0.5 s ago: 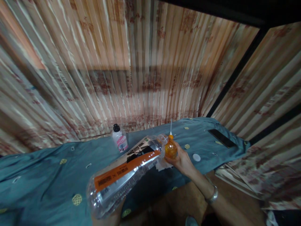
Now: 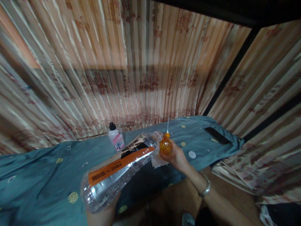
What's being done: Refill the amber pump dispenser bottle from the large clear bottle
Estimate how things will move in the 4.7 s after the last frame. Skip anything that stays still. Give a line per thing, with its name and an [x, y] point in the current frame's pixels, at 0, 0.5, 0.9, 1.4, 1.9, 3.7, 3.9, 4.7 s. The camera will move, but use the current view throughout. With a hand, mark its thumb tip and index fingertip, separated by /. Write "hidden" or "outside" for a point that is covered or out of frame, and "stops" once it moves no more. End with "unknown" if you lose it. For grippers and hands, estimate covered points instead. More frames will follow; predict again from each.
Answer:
large clear bottle with orange label: [119, 172] [122, 168] [122, 168] [124, 169] [125, 170] stops
left hand: [118, 180]/[105, 174] [118, 180]/[104, 174] [119, 181]/[101, 176] [118, 181]/[97, 173] [118, 181]/[98, 173] [119, 181]/[100, 172] stops

